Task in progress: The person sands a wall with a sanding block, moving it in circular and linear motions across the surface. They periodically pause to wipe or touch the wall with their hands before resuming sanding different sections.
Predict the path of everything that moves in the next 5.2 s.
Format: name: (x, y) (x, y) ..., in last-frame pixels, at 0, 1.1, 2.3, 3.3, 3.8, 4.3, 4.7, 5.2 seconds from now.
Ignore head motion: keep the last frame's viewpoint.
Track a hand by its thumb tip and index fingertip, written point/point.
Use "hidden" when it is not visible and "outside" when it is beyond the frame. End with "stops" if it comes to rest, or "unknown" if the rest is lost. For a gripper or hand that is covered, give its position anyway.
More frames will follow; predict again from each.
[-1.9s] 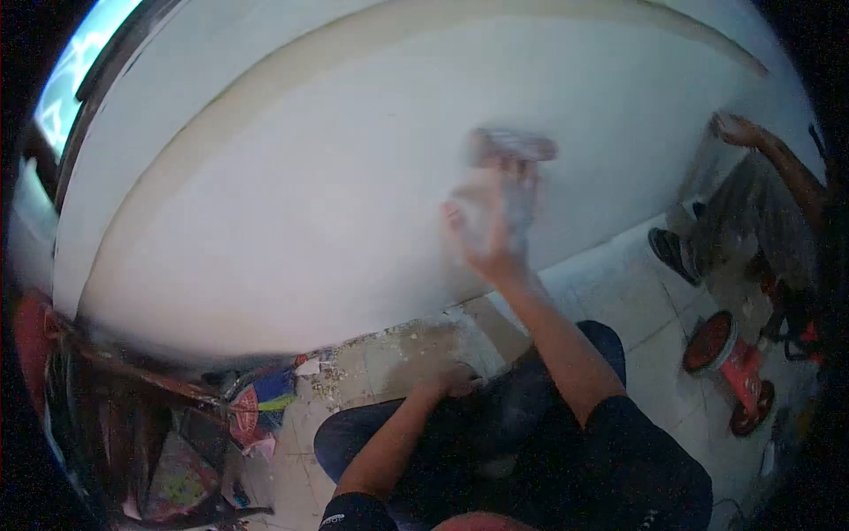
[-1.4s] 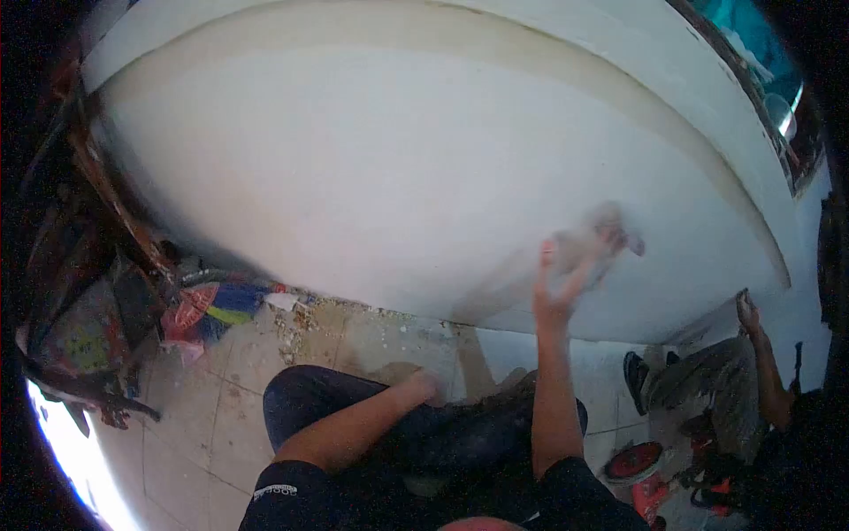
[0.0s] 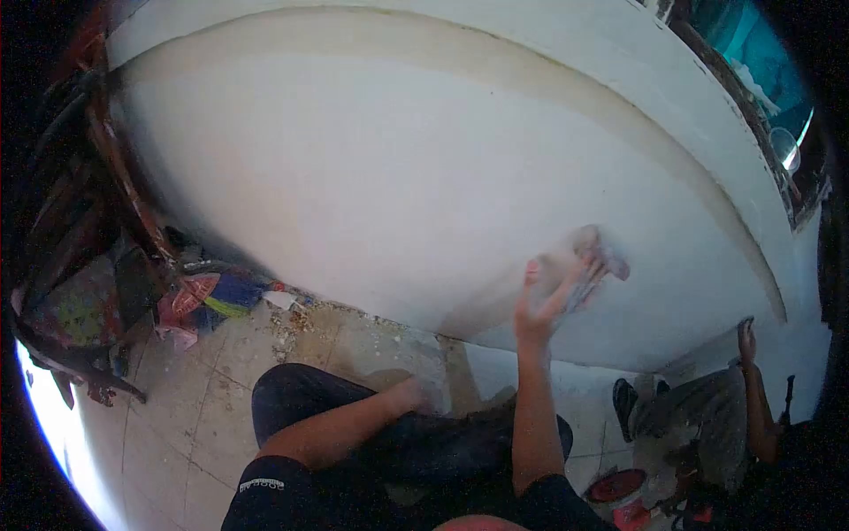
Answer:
reddish folded sandpaper: (601, 252) (586, 261) (577, 254) (570, 257) (575, 258) (589, 256) (556, 256) (569, 259)
left hand: (438, 406)/(434, 400) (438, 405)/(432, 399) (432, 407)/(430, 399) (429, 407)/(424, 396) (423, 408)/(420, 396) (423, 404)/(423, 395) (437, 408)/(426, 398) (453, 413)/(437, 397)
right hand: (520, 264)/(574, 246) (514, 277)/(577, 260) (510, 272)/(573, 252) (512, 279)/(567, 254) (517, 280)/(576, 259) (527, 275)/(585, 256) (509, 282)/(562, 257) (518, 280)/(575, 262)

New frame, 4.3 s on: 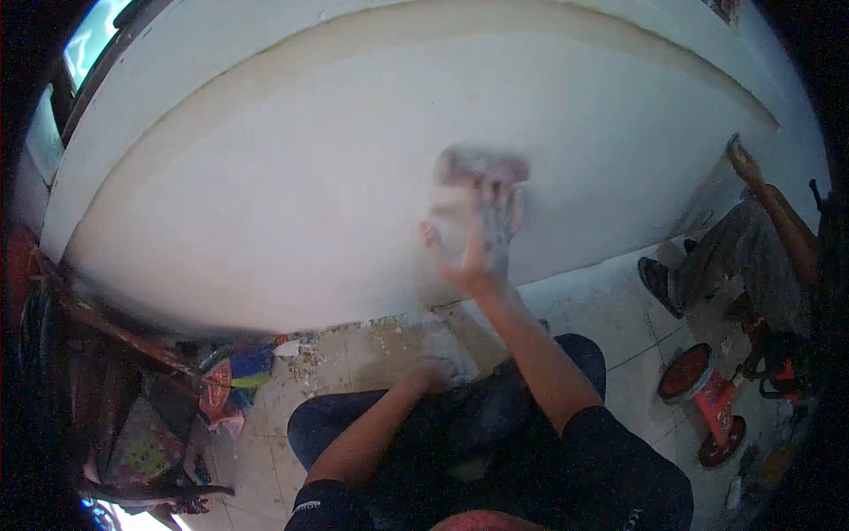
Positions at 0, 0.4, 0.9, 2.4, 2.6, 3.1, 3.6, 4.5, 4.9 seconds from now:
reddish folded sandpaper: (483, 167) (450, 188) (465, 183) (519, 176) (454, 168) (442, 184) (468, 183) (522, 161) (515, 156)
left hand: (449, 378)/(448, 369) (460, 377)/(449, 371) (470, 377)/(454, 367) (451, 377)/(448, 372) (455, 385)/(450, 377) (468, 366)/(450, 353) (468, 375)/(453, 371) (463, 378)/(449, 373) (459, 381)/(454, 375)
right hand: (430, 223)/(476, 171) (419, 239)/(455, 186) (427, 232)/(472, 182) (454, 219)/(497, 177) (413, 226)/(452, 174) (416, 242)/(445, 190) (423, 236)/(461, 186) (453, 210)/(504, 167) (456, 207)/(501, 160)

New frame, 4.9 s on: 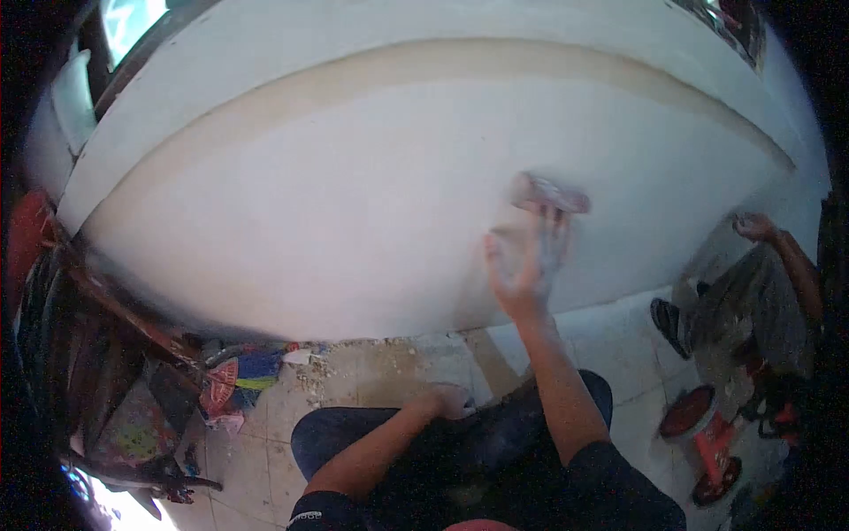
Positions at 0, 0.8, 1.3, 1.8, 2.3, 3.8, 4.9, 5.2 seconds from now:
reddish folded sandpaper: (550, 194) (555, 199) (543, 200) (537, 208) (520, 227) (585, 213) (481, 234) (511, 216)
left hand: (470, 406)/(465, 400) (461, 409)/(459, 402) (458, 406)/(463, 394) (458, 405)/(463, 391) (468, 397)/(466, 388) (584, 454)/(600, 423) (474, 383)/(475, 367) (472, 386)/(471, 369)
right hand: (490, 238)/(538, 197) (481, 247)/(536, 206) (475, 247)/(528, 201) (548, 214)/(539, 201) (551, 224)/(530, 227) (599, 201)/(578, 210) (512, 213)/(495, 214) (528, 205)/(516, 197)

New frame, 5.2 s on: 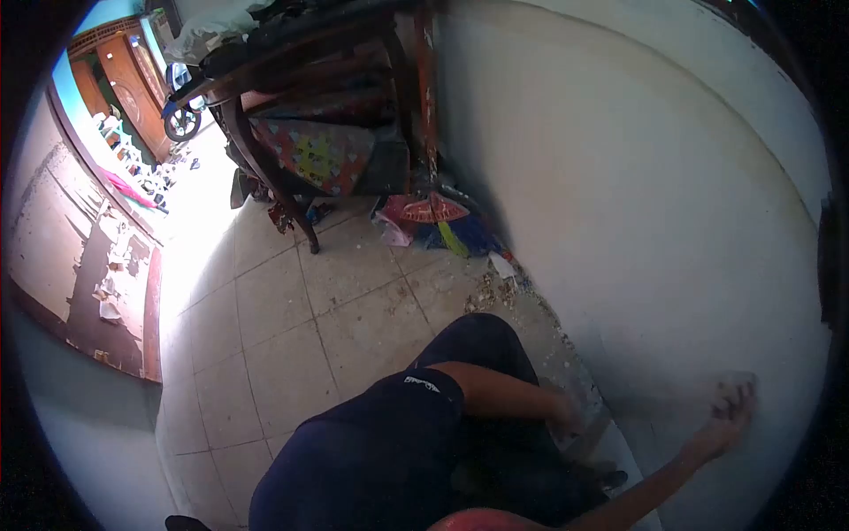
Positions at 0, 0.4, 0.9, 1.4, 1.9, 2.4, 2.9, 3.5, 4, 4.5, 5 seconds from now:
reddish folded sandpaper: (735, 390) (724, 401) (724, 404) (731, 401) (736, 402) (743, 423) (746, 429) (725, 393) (731, 397) (731, 397) (750, 416)
right hand: (750, 399)/(746, 384) (732, 408)/(737, 390) (734, 409)/(725, 393) (741, 402)/(722, 394) (741, 396)/(721, 397) (748, 415)/(735, 405) (754, 427)/(743, 414) (735, 391)/(716, 385) (742, 397)/(726, 389) (740, 394)/(727, 390) (757, 412)/(745, 402)

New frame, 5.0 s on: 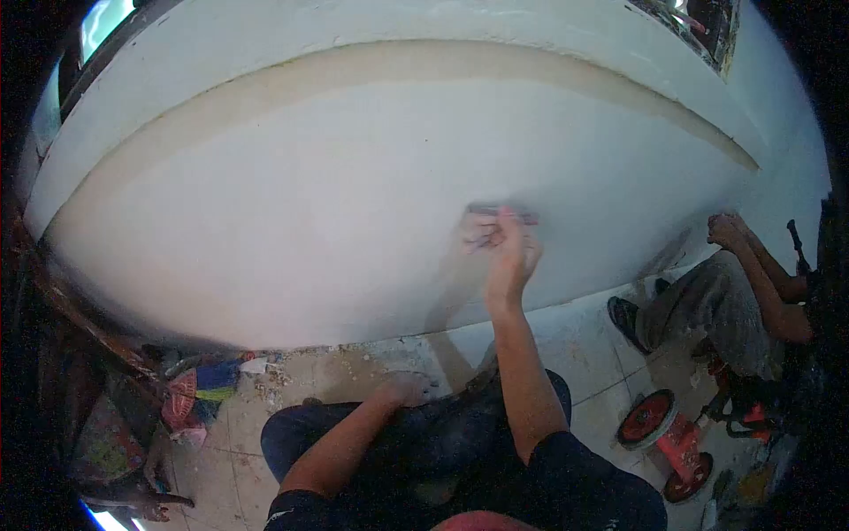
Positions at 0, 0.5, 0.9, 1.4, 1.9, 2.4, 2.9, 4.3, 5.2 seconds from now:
reddish folded sandpaper: (496, 220) (480, 233) (495, 231) (473, 243) (474, 231) (473, 231) (476, 229) (390, 284) (452, 253)
left hand: (425, 393)/(425, 382) (425, 394)/(429, 384) (429, 395)/(428, 386) (433, 396)/(429, 389) (442, 399)/(436, 394) (437, 399)/(433, 389) (412, 392)/(416, 380) (410, 413)/(406, 401) outside
right hand: (498, 210)/(475, 222) (482, 223)/(467, 242) (496, 219)/(480, 236) (480, 225)/(461, 244) (484, 217)/(456, 248) (479, 217)/(450, 243) (483, 216)/(456, 243) (394, 262)/(384, 288) (461, 229)/(450, 250)

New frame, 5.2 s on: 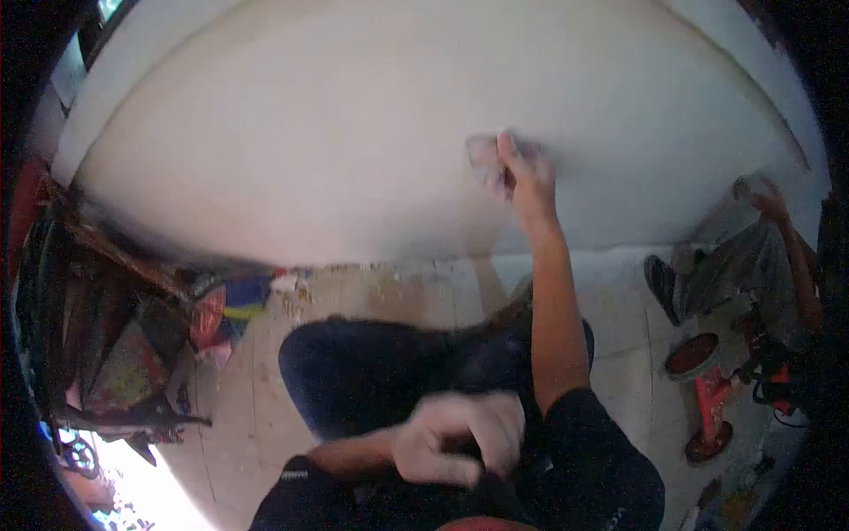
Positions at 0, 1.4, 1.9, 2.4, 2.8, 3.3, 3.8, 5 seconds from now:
reddish folded sandpaper: (494, 155) (506, 138) (493, 131) (506, 126) (493, 140) (542, 125) (499, 144) (494, 147)
left hand: (461, 487)/(484, 478) (533, 400)/(537, 398) (462, 310)/(465, 291) (452, 316)/(454, 298) stops
right hand: (503, 130)/(491, 153) (521, 119)/(502, 144) (520, 105)/(495, 128) (534, 111)/(514, 130) (518, 121)/(503, 148) (551, 113)/(531, 133) (507, 126)/(492, 151) (496, 131)/(482, 157)

